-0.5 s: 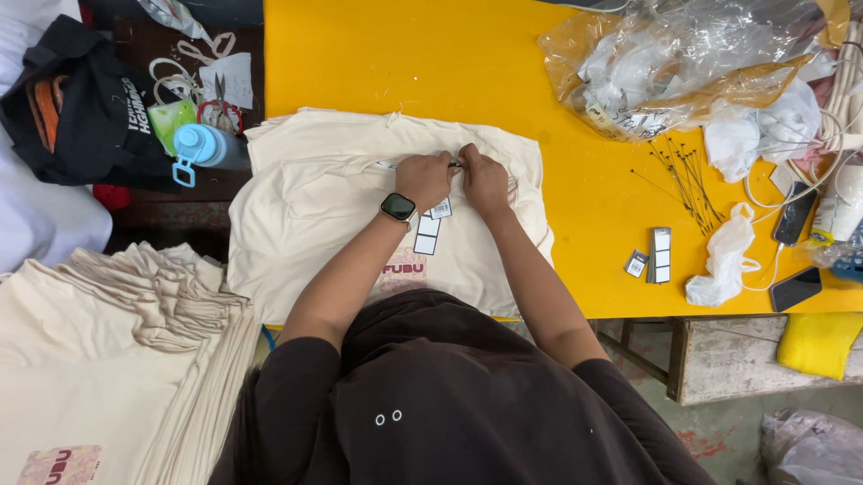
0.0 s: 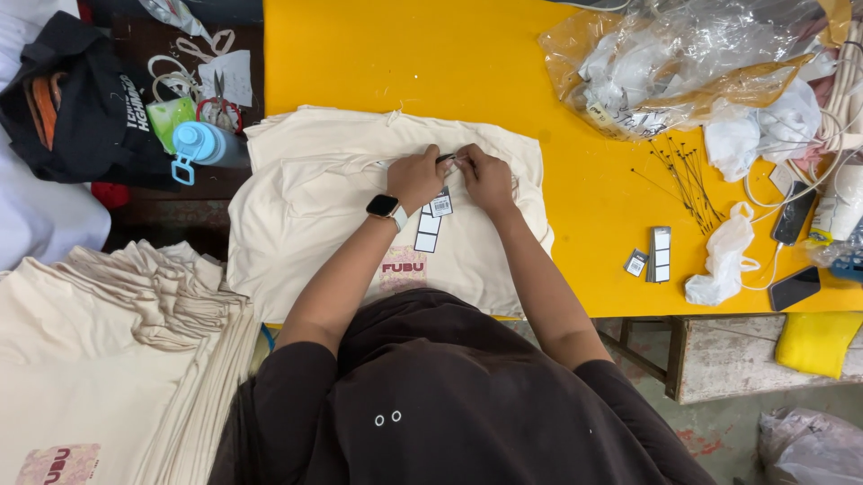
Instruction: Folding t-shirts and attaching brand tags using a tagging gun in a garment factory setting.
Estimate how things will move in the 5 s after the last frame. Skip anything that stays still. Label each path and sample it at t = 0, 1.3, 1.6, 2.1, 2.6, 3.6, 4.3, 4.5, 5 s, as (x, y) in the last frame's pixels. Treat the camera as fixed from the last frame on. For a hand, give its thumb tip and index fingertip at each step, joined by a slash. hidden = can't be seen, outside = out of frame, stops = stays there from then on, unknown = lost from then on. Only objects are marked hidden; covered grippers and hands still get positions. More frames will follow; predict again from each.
small black thread snips: (444, 158) (454, 161) (456, 158) (457, 162) (451, 160) (458, 159) (437, 147) (463, 169) (462, 162)
left hand: (446, 161)/(435, 165) (455, 166)/(445, 164) (455, 163)/(446, 163) (456, 164)/(447, 163) (455, 163)/(443, 165) (458, 163)/(447, 161) (446, 157)/(441, 150) (455, 172)/(460, 165) (457, 166)/(460, 163)
right hand: (455, 160)/(461, 155) (463, 155)/(465, 155) (463, 154)/(466, 156) (467, 151)/(471, 153) (501, 142)/(496, 143) (470, 152)/(474, 156) (462, 171)/(467, 166) (462, 174)/(464, 164) (459, 177)/(459, 173)

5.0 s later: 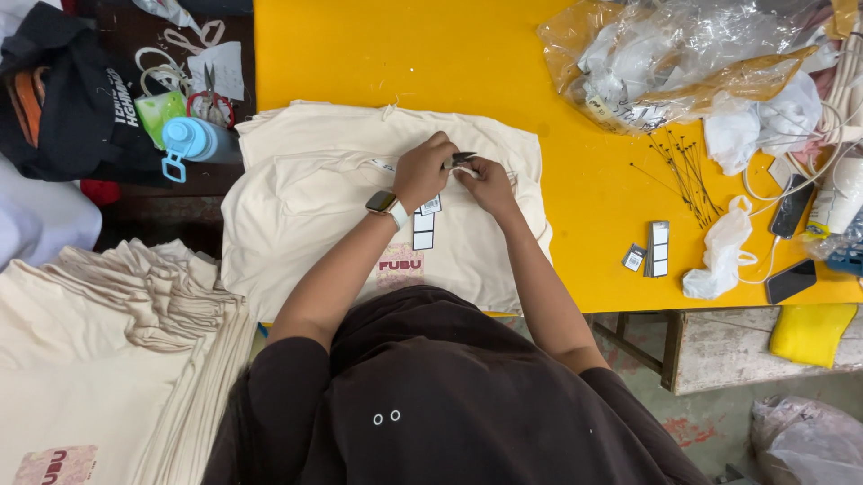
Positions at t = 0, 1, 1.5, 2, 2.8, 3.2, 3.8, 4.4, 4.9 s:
small black thread snips: (458, 158) (454, 166) (454, 156) (447, 147) (449, 164) (451, 163) (444, 148) (438, 132) (423, 102)
left hand: (453, 162)/(456, 159) (455, 170)/(444, 166) (461, 165)/(455, 158) (457, 156)/(453, 149) (449, 169)/(442, 164) (449, 170)/(440, 166) (449, 162)/(444, 146) (436, 145)/(432, 133) (425, 111)/(417, 109)
right hand: (455, 172)/(455, 169) (458, 174)/(459, 171) (453, 175)/(455, 167) (458, 177)/(458, 172) (472, 147)/(473, 152) (468, 152)/(472, 156) (457, 166)/(461, 162) (463, 171)/(461, 174) (459, 191)/(468, 173)

